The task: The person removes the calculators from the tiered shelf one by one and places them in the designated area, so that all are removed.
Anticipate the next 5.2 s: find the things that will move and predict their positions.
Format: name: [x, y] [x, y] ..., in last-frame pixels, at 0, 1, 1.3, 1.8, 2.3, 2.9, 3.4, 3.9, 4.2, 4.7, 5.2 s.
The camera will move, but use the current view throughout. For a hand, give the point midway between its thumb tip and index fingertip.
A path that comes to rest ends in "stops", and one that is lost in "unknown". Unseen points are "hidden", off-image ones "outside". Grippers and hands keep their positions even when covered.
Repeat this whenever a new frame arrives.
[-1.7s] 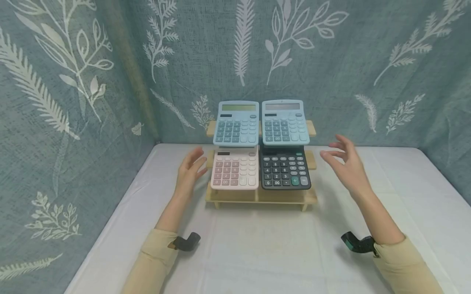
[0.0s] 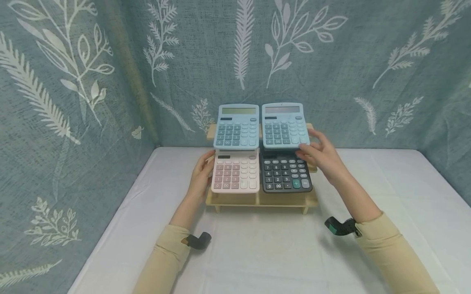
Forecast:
light blue calculator: [284, 125] [285, 126] [285, 125] [286, 127] [290, 129] [296, 133] [306, 135] [319, 137] [330, 138] [343, 140] [348, 143]
right hand: [293, 136] [292, 135] [291, 136] [293, 137] [297, 140] [304, 144] [314, 147] [326, 150] [336, 152] [348, 153] [354, 156]

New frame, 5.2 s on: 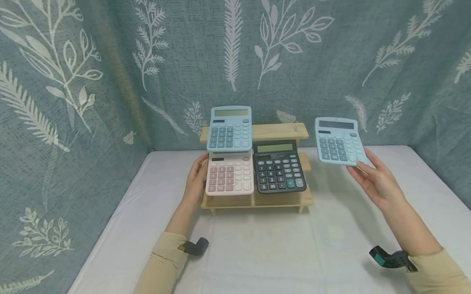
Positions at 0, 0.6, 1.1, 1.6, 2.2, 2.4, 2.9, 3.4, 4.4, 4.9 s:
light blue calculator: [340, 141] [342, 147] [346, 152] [346, 156] [343, 159] [343, 159] [343, 159] [344, 161] stops
right hand: [346, 153] [348, 156] [353, 161] [352, 164] [350, 166] [349, 166] [351, 167] [352, 171] [354, 172] [355, 172]

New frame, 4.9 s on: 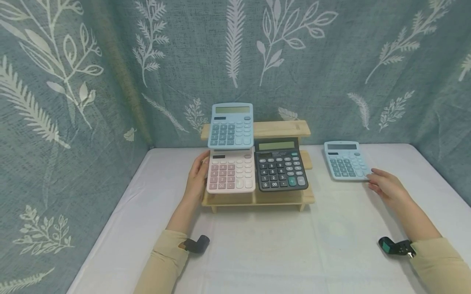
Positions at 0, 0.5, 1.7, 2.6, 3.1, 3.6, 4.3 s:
right hand: [357, 170] [359, 171] [339, 164] [293, 153] [266, 150] [251, 146] [244, 142]

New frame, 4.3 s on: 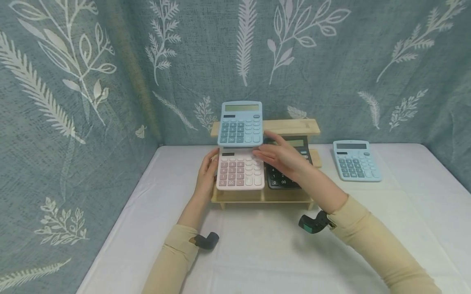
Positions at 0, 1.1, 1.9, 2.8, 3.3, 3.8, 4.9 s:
light blue calculator: [241, 124] [241, 124] [241, 124] [244, 127] [248, 129] [254, 133] [274, 142]
right hand: [253, 140] [248, 135] [248, 134] [253, 136] [257, 139] [264, 142] [285, 154]

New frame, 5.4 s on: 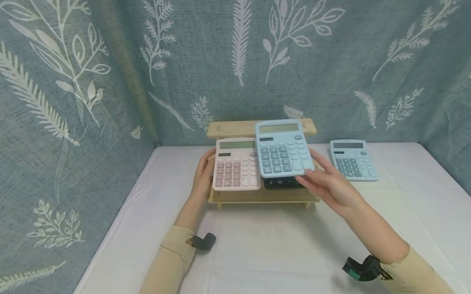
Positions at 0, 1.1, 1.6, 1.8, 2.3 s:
light blue calculator: [283, 148] [317, 159] [335, 162] [343, 162] [361, 162]
right hand: [294, 159] [330, 173] [345, 176] [353, 178] [369, 179]

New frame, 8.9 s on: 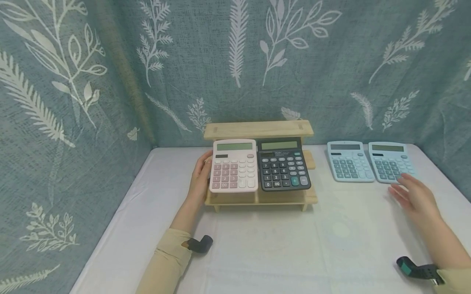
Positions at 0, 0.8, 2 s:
right hand: [387, 173] [347, 169] [301, 172]

